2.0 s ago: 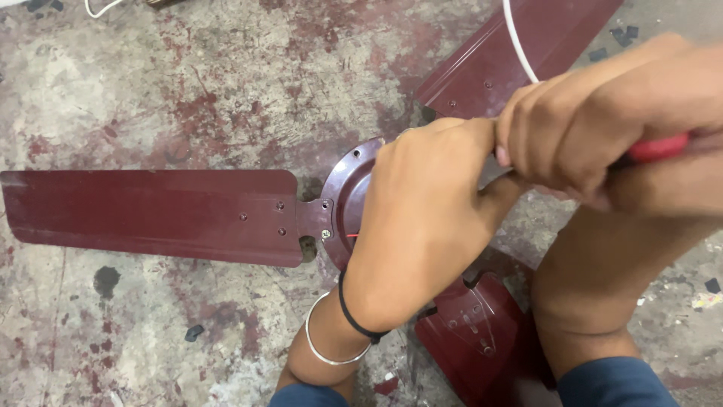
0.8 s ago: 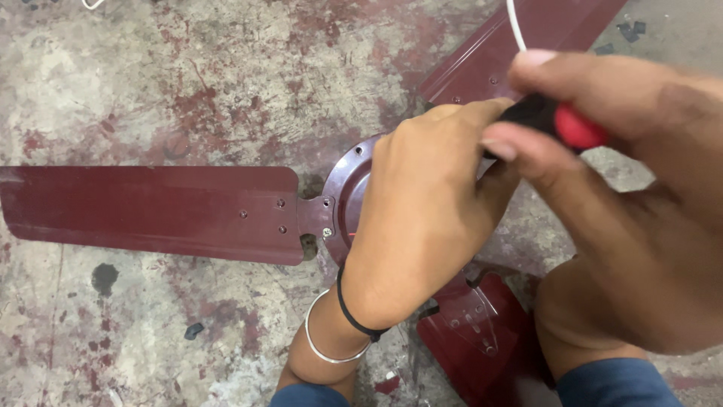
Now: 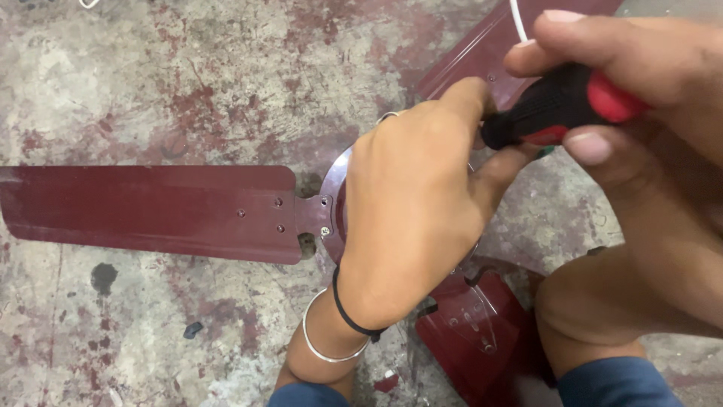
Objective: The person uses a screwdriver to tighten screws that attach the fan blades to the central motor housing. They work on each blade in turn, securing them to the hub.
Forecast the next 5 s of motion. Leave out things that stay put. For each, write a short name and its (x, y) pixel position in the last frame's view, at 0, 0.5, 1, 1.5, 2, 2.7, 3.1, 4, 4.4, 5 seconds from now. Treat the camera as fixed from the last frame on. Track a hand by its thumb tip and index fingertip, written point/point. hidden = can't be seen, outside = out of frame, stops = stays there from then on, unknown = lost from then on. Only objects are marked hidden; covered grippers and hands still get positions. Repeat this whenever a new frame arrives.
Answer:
black and red screwdriver: (531, 113) (522, 110) (533, 108) (533, 109) (532, 87) (573, 76) (550, 105) (523, 110) (547, 96) (518, 69)
left hand: (526, 152)/(478, 128) (520, 141)/(484, 124) (533, 144)/(497, 120) (529, 149)/(496, 118) (532, 143)/(499, 86) (532, 147)/(511, 95) (523, 146)/(513, 104) (517, 140)/(506, 101) (517, 134)/(519, 84) (490, 133)/(483, 101)
right hand: (569, 123)/(557, 40) (570, 99)/(566, 16) (586, 109)/(586, 29) (574, 94)/(567, 7) (583, 60)/(596, 11) (569, 119)/(560, 64) (558, 150)/(603, 74) (531, 101)/outside (564, 87)/(605, 107) (522, 117)/(594, 56)

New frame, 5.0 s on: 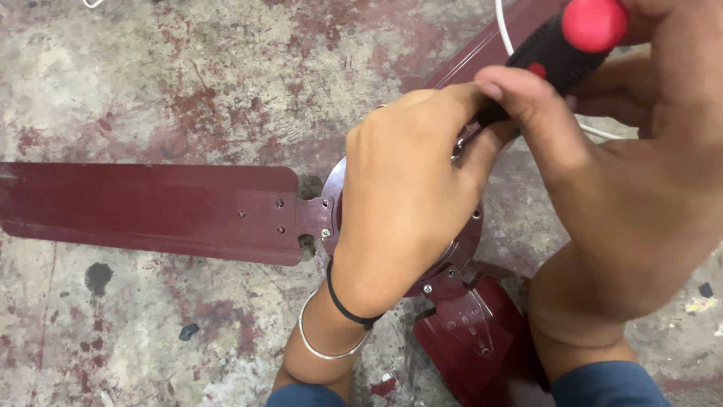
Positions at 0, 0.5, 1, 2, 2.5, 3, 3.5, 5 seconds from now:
black and red screwdriver: (525, 68) (521, 63) (499, 88) (563, 101) (567, 104) (612, 125) (570, 115) (577, 100)
left hand: (495, 131)/(489, 100) (491, 123)/(488, 96) (472, 133)/(467, 119) (516, 156)/(482, 154) (513, 208)/(481, 210) (456, 286)/(460, 251) (462, 280)/(462, 247) (463, 279)/(464, 244)
right hand: (528, 115)/(599, 56) (512, 104)/(573, 45) (483, 102)/(518, 9) (521, 129)/(566, 92) (531, 115)/(641, 39) (599, 135)/(708, 25) (614, 115)/(663, 51) (628, 82)/(639, 83)

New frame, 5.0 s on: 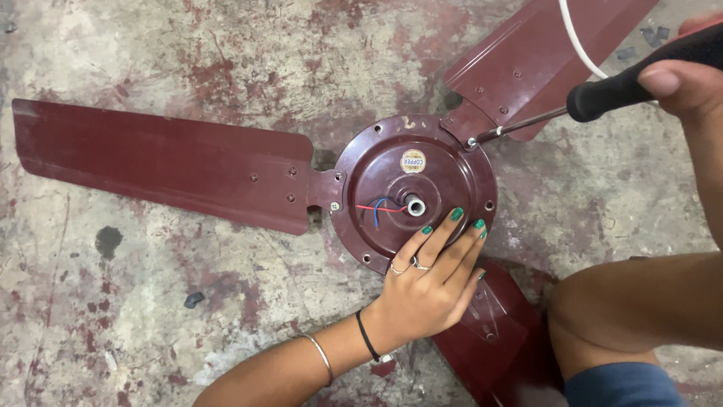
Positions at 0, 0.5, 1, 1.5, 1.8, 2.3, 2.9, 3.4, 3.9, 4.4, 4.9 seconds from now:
black and red screwdriver: (604, 96) (611, 89) (612, 87) (615, 90) (598, 94) (585, 110) (584, 117) (591, 105) (586, 108) (575, 119) (579, 116)
right hand: (659, 78)/(669, 82) (655, 69)/(664, 74) (655, 59)/(665, 54) (652, 66)/(662, 51) (649, 103)/(661, 78) (577, 148)/(581, 97) (632, 88)/(612, 74) (664, 84)/(656, 69) (655, 87)/(654, 66) (625, 105)/(622, 87) (626, 86)/(625, 72)

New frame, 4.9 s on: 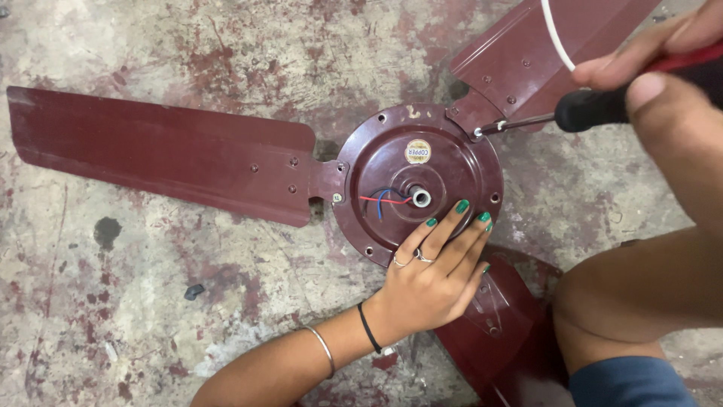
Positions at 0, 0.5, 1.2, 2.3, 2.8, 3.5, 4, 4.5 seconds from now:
black and red screwdriver: (590, 109) (582, 121) (597, 103) (590, 68) (604, 56) (554, 19) (587, 120) (591, 116)
right hand: (640, 77)/(639, 63) (611, 92)/(616, 76) (559, 160)/(578, 130) outside/(622, 17) outside (519, 1)/outside (631, 89)/(624, 74) (660, 100)/(606, 104)

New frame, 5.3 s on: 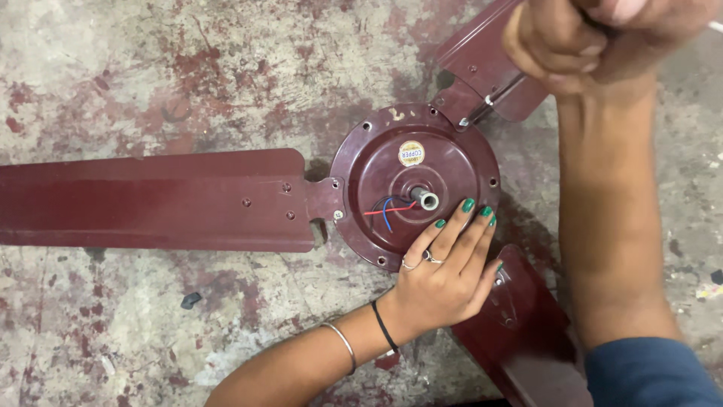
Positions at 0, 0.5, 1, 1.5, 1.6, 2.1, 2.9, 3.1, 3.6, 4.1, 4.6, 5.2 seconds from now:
black and red screwdriver: (554, 51) (557, 58) (564, 77) (581, 40) (571, 35) (590, 30) (547, 67) (574, 63) (568, 64) (530, 77) (560, 76) (566, 75)
right hand: outside/(615, 30) outside/(603, 37) (617, 2)/(646, 9) outside outside outside (585, 31)/outside (664, 34)/outside (630, 59)/outside (532, 84)/(605, 36) (593, 23)/outside (527, 101)/(592, 63)

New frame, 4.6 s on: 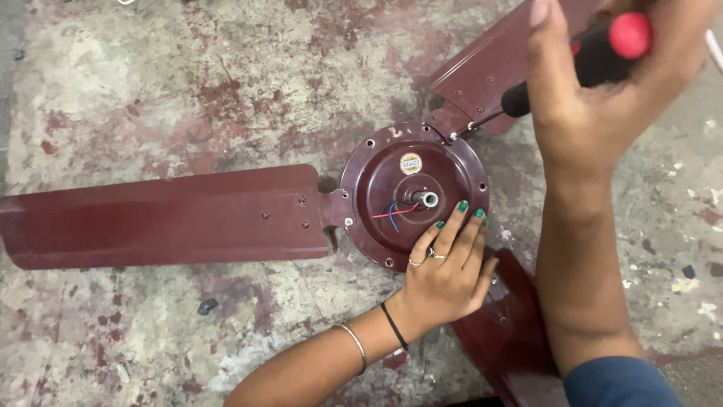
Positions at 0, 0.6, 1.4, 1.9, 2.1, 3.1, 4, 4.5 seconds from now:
black and red screwdriver: (531, 94) (534, 89) (545, 85) (530, 74) (535, 79) (536, 73) (549, 66) (543, 88)
right hand: (552, 53)/(606, 21) (507, 110)/(552, 78) (527, 102)/(587, 36) (524, 84)/(580, 23) (520, 91)/(573, 29) (519, 89)/(571, 12) (580, 40)/(609, 12) (566, 105)/(617, 61)

